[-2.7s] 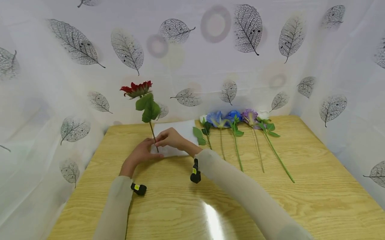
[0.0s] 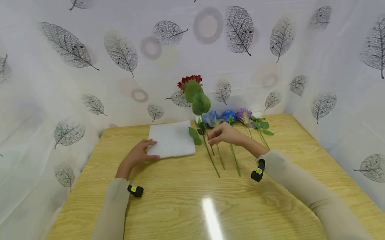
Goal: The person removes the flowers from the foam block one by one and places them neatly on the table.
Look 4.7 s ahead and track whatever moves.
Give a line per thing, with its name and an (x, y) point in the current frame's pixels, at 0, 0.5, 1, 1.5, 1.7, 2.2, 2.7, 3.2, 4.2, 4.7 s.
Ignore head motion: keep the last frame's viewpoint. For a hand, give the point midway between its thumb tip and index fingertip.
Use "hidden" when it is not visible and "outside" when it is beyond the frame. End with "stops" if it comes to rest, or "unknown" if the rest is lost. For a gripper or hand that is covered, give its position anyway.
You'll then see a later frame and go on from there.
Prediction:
red flower with green leaves: (202, 111) (227, 110) (255, 110) (272, 115) (275, 118) (278, 122) (282, 124) (281, 129) (274, 133) (274, 134)
right hand: (209, 142) (233, 141) (260, 139) (278, 142) (281, 144) (285, 146) (292, 148) (293, 151) (284, 153) (284, 154)

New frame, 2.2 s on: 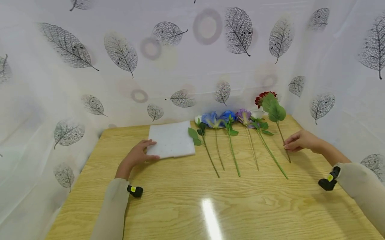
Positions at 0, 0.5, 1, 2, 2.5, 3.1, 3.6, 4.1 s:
red flower with green leaves: (277, 122) (281, 125) (280, 129) (273, 133) stops
right hand: (284, 146) (291, 149) (292, 151) (284, 153) stops

